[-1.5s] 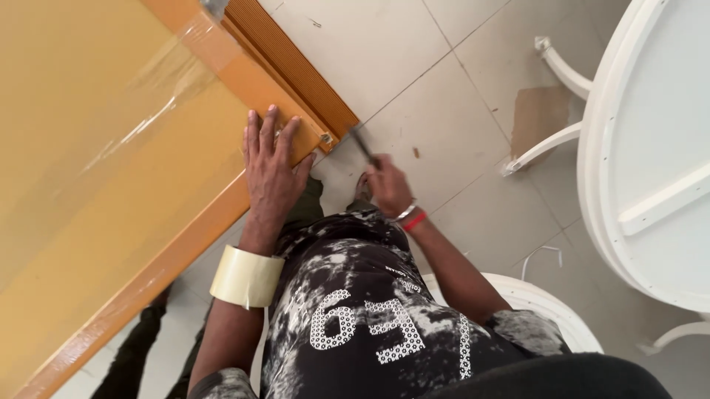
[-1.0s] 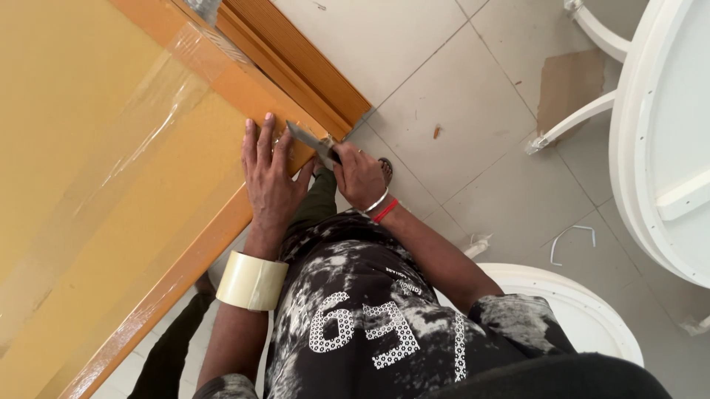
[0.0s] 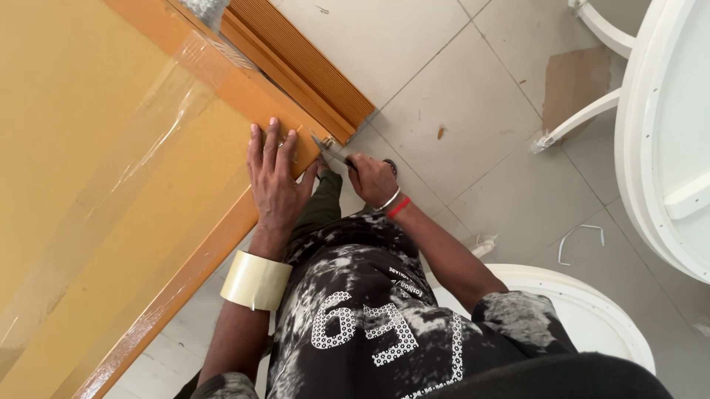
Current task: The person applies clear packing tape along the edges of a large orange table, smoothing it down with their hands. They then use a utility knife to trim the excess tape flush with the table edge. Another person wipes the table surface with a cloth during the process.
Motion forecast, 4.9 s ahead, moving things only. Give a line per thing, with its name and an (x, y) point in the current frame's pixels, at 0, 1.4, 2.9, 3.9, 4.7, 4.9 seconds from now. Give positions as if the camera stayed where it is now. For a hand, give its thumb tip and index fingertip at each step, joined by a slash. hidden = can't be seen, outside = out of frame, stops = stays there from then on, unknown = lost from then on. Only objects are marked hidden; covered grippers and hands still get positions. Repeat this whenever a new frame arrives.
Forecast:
knife with black blade and cream handle: (337, 154) (349, 125) (297, 130) (297, 121) (325, 156) (312, 135)
roll of clear packing tape: (256, 282) (223, 270) (472, 164) (445, 29) (428, 22) (427, 15)
left hand: (315, 163)/(294, 133) (316, 167)/(301, 139) (323, 142)/(327, 160) (328, 146)/(330, 150) (327, 141)/(330, 141) (326, 142)/(330, 143)
right hand: (348, 167)/(350, 163) (351, 147)/(350, 138) (290, 94)/(277, 93) (280, 80)/(269, 91) (304, 119)/(295, 116) (294, 100)/(280, 96)

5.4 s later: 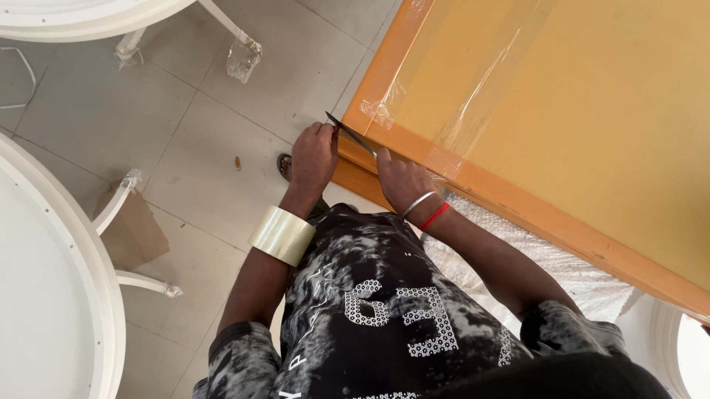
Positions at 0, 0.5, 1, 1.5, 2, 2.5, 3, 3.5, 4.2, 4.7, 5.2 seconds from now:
knife with black blade and cream handle: (358, 139) (331, 115) (354, 135) (329, 117) (359, 141) (329, 117) (354, 138) (348, 130) (350, 132) (359, 168) (427, 219)
roll of clear packing tape: (283, 235) (283, 234) (288, 237) (283, 235) (283, 235) (280, 229) (287, 234) (274, 227) (275, 226) (249, 245) (285, 212)
left hand: (333, 135)/(331, 135) (335, 134)/(331, 134) (337, 137)/(334, 133) (335, 133)/(333, 131) (337, 134)/(334, 133) (333, 131)/(328, 132) (336, 135)/(332, 136) (331, 134)/(330, 131) (336, 133)/(333, 133) (273, 144)/(267, 148) (345, 106)/(342, 85)
right hand: (387, 166)/(390, 161) (356, 146)/(360, 144) (377, 166)/(389, 163) (357, 146)/(362, 145) (382, 167)/(393, 168) (358, 151)/(364, 149) (378, 164)/(389, 166) (375, 157)/(382, 156) (379, 160)/(385, 158) (375, 183)/(379, 178) (449, 234)/(442, 234)

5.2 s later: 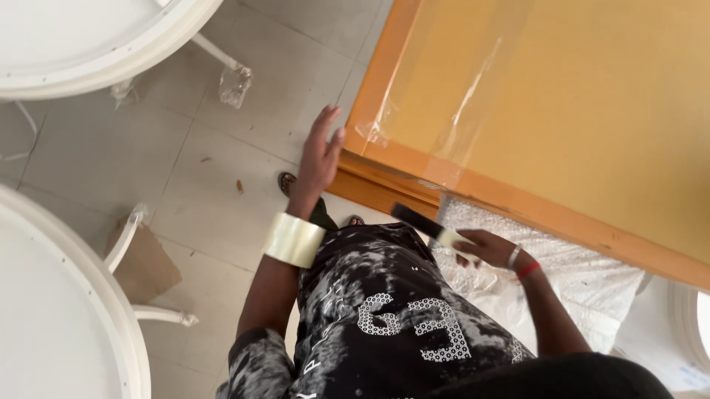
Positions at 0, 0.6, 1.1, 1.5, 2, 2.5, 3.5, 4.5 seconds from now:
knife with black blade and cream handle: (433, 229) (497, 290) (495, 280) stops
roll of clear packing tape: (294, 241) (283, 206) (304, 201) (227, 156) (288, 140) (324, 160) (359, 176) (355, 172)
left hand: (341, 133)/(336, 111) (359, 123)/(354, 93) (386, 185)/(385, 134) (314, 128)/(317, 131) (368, 149)/(373, 153) (293, 140)/(309, 128) (383, 99)/(384, 87) (392, 82)/(400, 20)
right hand: (456, 243)/(450, 242) (511, 310)/(512, 300) (504, 300)/(535, 283) (323, 204)/(353, 176) (252, 162)/(306, 151) (292, 174)/(346, 177) (343, 174)/(361, 167) (349, 163)/(363, 159)

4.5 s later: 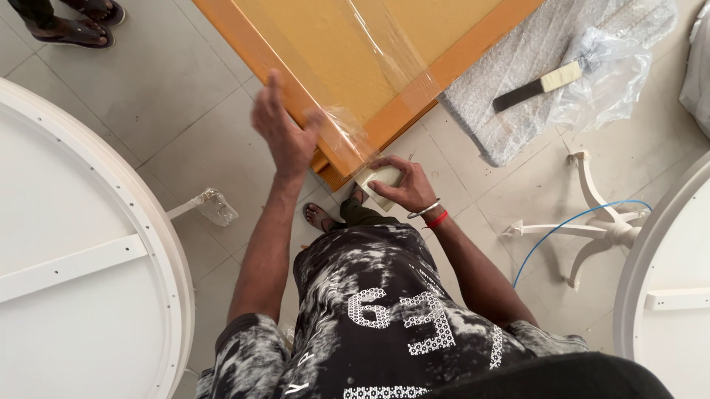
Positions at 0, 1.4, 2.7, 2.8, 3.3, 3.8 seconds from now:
roll of clear packing tape: (380, 183) (373, 184) hidden hidden hidden (233, 45)
left hand: (321, 107)/(276, 76) (372, 156)/(352, 112) (312, 126)/(312, 126) (308, 121)/(311, 120) (282, 78)/(289, 87) (225, 29)/(233, 26)
right hand: (371, 185)/(372, 168) (374, 198)/(372, 179) (363, 147)/(352, 147) (363, 144)/(353, 144) (311, 144)/(322, 106) (188, 42)/outside

